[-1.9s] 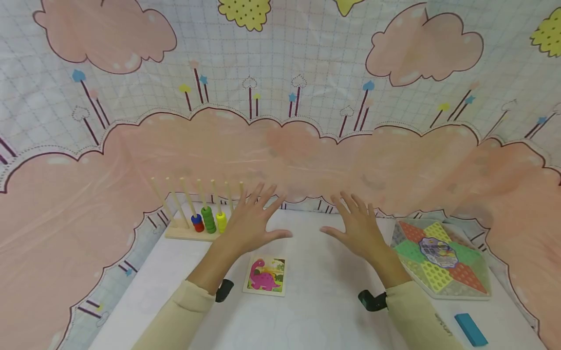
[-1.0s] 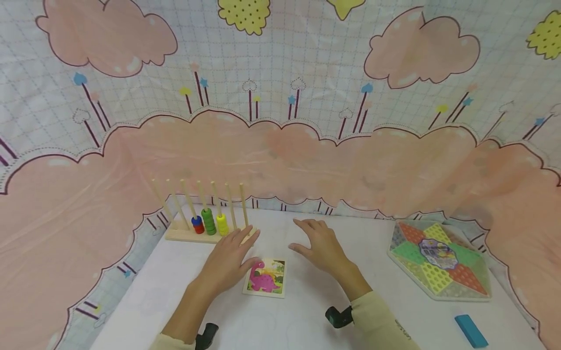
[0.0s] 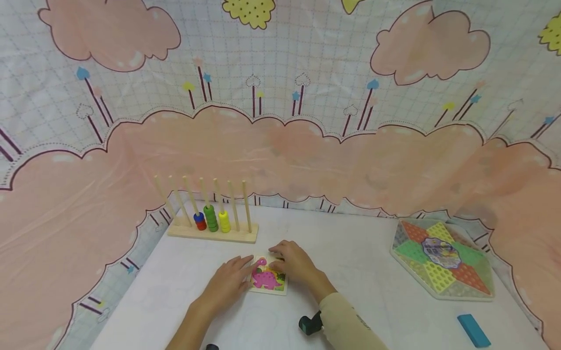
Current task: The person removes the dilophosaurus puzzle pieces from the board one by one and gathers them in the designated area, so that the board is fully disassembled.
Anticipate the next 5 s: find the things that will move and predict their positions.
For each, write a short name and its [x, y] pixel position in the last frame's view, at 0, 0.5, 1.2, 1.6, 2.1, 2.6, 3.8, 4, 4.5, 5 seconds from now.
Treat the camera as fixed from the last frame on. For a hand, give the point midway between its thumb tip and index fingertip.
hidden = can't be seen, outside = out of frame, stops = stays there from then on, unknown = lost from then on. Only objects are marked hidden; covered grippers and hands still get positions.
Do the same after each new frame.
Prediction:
puzzle piece with pink dinosaur head: [260, 262] [260, 262] [260, 262] [260, 262] [260, 262] [263, 259] [288, 240] [293, 240] [309, 238] [314, 248]
left hand: [250, 273] [250, 280] [250, 288] stops
right hand: [262, 258] [258, 262] [259, 261] [259, 260] [257, 260] [256, 258] [281, 237] [287, 237] [302, 236] [310, 246]

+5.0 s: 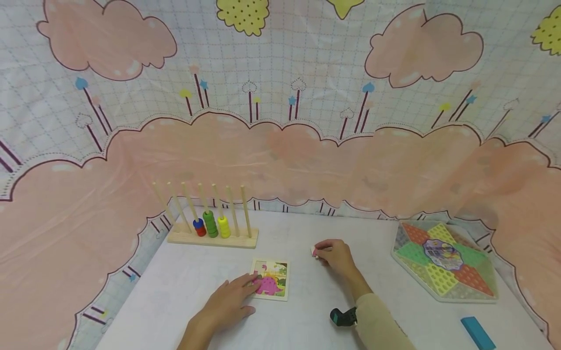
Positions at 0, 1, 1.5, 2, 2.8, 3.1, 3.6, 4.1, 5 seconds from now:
right hand: [310, 250] [308, 252] [308, 253] [308, 253] [307, 249] [301, 245] [287, 247] [271, 261] [261, 268]

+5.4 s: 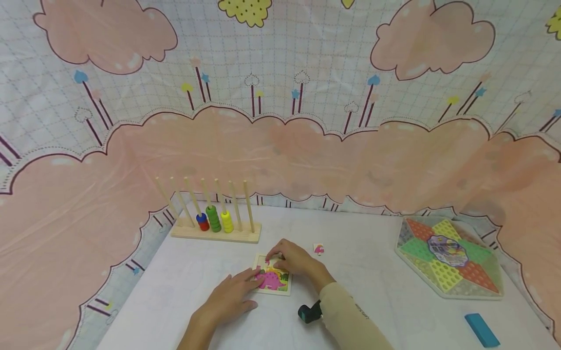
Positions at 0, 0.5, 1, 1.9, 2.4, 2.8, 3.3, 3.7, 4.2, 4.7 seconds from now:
cream puzzle piece with pink tab: [273, 262] [272, 262] [272, 260] [273, 260] [274, 261] [274, 260] [275, 258] [280, 252] [296, 235] [327, 232]
right hand: [264, 264] [265, 263] [264, 263] [264, 264] [264, 263] [264, 263] [265, 261] [269, 254] [288, 235] [317, 232]

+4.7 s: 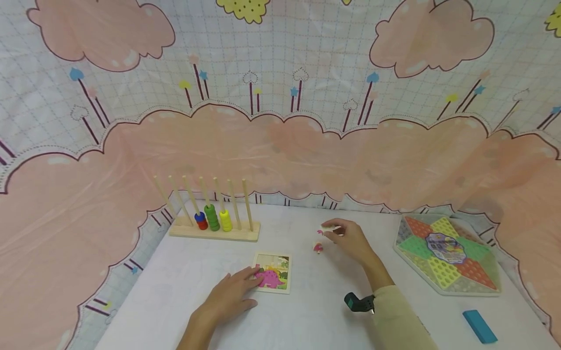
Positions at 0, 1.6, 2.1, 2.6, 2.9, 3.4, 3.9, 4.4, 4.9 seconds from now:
cream puzzle piece with pink tab: [326, 230] [337, 245] stops
right hand: [316, 230] [333, 246] [332, 246] [333, 247] [333, 246] [333, 247] [333, 247] [333, 246] [328, 238]

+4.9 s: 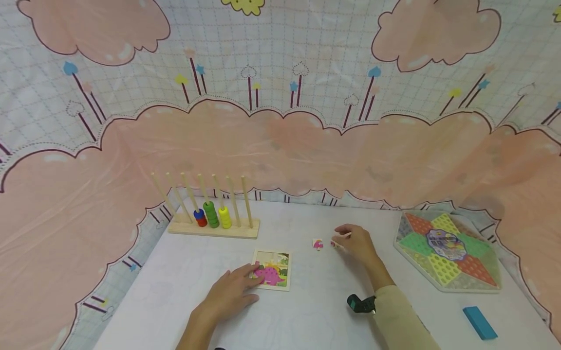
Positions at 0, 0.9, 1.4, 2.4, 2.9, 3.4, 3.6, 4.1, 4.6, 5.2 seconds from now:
right hand: [328, 234] [284, 244] [274, 261] [274, 263] [274, 263] [274, 264] [274, 264] [273, 264] [273, 262] [278, 250]

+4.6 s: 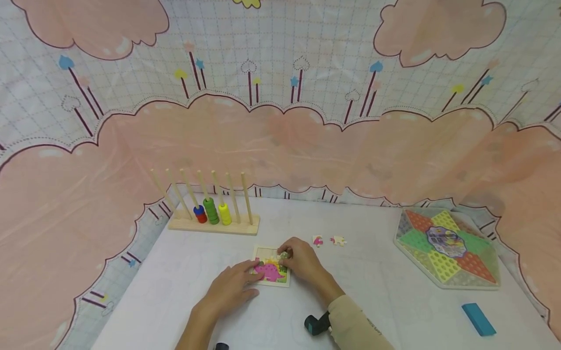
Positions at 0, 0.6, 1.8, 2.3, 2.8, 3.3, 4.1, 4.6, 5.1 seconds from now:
puzzle piece with dark green foliage: [284, 255] [289, 245] [361, 240] stops
right hand: [272, 258] [278, 247] [356, 237] [355, 241] [355, 243] [356, 244] [356, 244] [350, 239] [299, 240]

